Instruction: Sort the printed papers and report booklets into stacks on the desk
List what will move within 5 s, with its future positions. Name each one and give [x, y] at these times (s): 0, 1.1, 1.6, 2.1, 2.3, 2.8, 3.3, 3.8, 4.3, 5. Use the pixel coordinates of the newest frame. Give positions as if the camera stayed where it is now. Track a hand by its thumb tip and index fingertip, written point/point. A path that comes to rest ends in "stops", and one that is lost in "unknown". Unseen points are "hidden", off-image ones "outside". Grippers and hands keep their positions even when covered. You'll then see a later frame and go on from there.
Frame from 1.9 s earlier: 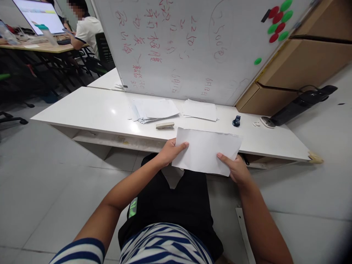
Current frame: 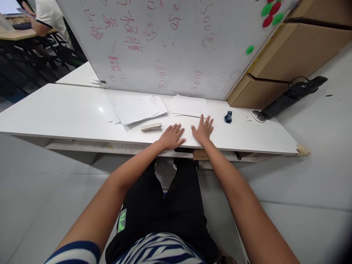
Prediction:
white booklet with printed border: hidden hidden hidden hidden [188, 105] [189, 106] [181, 128] [182, 138] [186, 153] [189, 119]
right hand: [193, 126]/[203, 115] [186, 115]/[188, 111] [188, 113]/[188, 111] [184, 114]/[185, 113] [185, 113]/[185, 112] [187, 111]/[186, 114] [182, 144]/[180, 144] [182, 159]/[178, 153] [198, 158]/[196, 157] [203, 129]/[203, 124]

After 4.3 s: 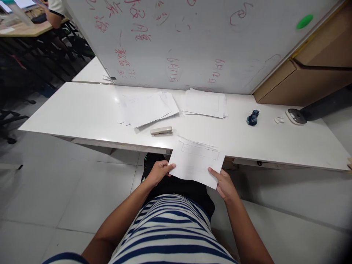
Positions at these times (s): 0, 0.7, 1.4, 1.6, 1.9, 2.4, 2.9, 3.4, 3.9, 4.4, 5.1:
white booklet with printed border: [196, 161] [203, 128] [194, 137] [196, 139] [199, 140] [197, 141] [195, 141] [195, 141] [194, 140] stops
left hand: [176, 164]/[167, 171] [180, 136]/[181, 128] [183, 137]/[183, 133] [181, 138]/[181, 136] [174, 131]/[174, 124] [174, 119]/[174, 112] [174, 120]/[176, 114] [174, 119]/[176, 114] [175, 120]/[176, 114] [174, 123]/[178, 117] [173, 122]/[176, 117]
right hand: [210, 167]/[208, 164] [219, 141]/[219, 132] [205, 145]/[203, 141] [206, 144]/[203, 141] [211, 143]/[212, 142] unknown

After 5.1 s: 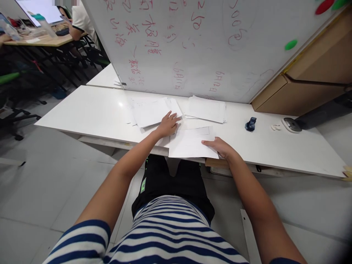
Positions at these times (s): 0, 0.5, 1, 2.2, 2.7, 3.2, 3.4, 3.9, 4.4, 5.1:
white booklet with printed border: [194, 142] [193, 143] [193, 143] [193, 143] [194, 143] [195, 140] [207, 144] [209, 151] [203, 140] [156, 110]
left hand: [177, 124]/[180, 119] [177, 125]/[180, 120] [177, 123]/[180, 119] [183, 120]/[187, 122] unknown
right hand: [202, 142]/[202, 140] [200, 142]/[200, 140] [200, 142]/[200, 139] [202, 143]/[203, 140] [202, 142]/[205, 141] [205, 141]/[207, 140] [218, 145]/[220, 140] [221, 151]/[222, 142] [213, 146]/[213, 140] [204, 120]/[207, 114]

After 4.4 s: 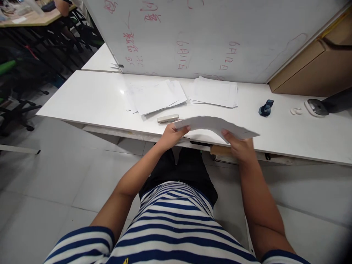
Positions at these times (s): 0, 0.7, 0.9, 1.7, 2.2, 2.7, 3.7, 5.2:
white booklet with printed border: [210, 126] [156, 93] [149, 94] stops
white booklet with printed border: hidden hidden [213, 91] [200, 117] [206, 120] [203, 123] [200, 117] [203, 111]
left hand: [191, 128]/[192, 126] [141, 94]/[136, 93] [143, 96]/[122, 88] [198, 113]/[188, 101] [190, 116]/[188, 104] [189, 108]/[186, 101] [194, 111]/[191, 104] [188, 117]/[186, 107]
right hand: [220, 133]/[221, 126] [211, 105]/[215, 97] [210, 104]/[210, 102] [202, 127]/[199, 126] [214, 103]/[213, 105] [208, 116]/[206, 116] [199, 127]/[199, 127] [225, 121]/[218, 116]

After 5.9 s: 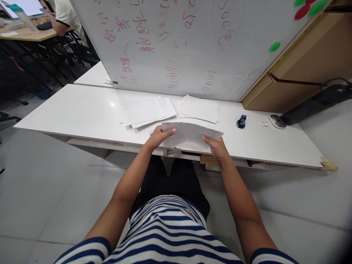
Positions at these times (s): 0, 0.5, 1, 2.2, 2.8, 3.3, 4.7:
white booklet with printed border: [191, 136] [184, 133] [183, 133] [190, 137] stops
left hand: [176, 131]/[177, 128] [173, 130]/[173, 130] [172, 130]/[172, 131] [169, 119]/[168, 114] [169, 123]/[171, 116] [170, 122]/[171, 116] [172, 124]/[174, 117]
right hand: [202, 138]/[202, 132] [193, 136]/[192, 133] [193, 136]/[191, 134] [200, 141]/[201, 140] stops

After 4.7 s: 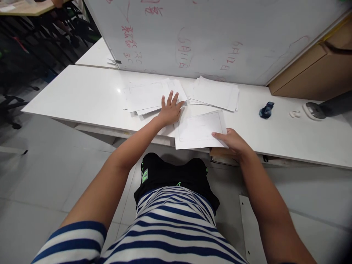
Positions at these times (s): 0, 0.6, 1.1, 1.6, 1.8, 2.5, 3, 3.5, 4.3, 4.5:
white booklet with printed border: [201, 131] [232, 137] [231, 146] [224, 141] [225, 135] [173, 91] [147, 94] stops
left hand: [181, 113]/[184, 105] [190, 127]/[187, 113] [201, 148]/[203, 143] [195, 143]/[199, 140] [189, 133]/[190, 130] [197, 133]/[194, 120] [195, 133]/[195, 119] [199, 116]/[195, 107] [201, 116]/[201, 110] [200, 115]/[201, 110]
right hand: [211, 135]/[211, 133] [244, 149]/[244, 142] [241, 155]/[242, 144] [236, 149]/[236, 142] [237, 142]/[237, 138] [190, 94]/[194, 90] [169, 93]/[174, 74] [217, 109]/[216, 105] [219, 110]/[221, 101] [217, 109]/[216, 103]

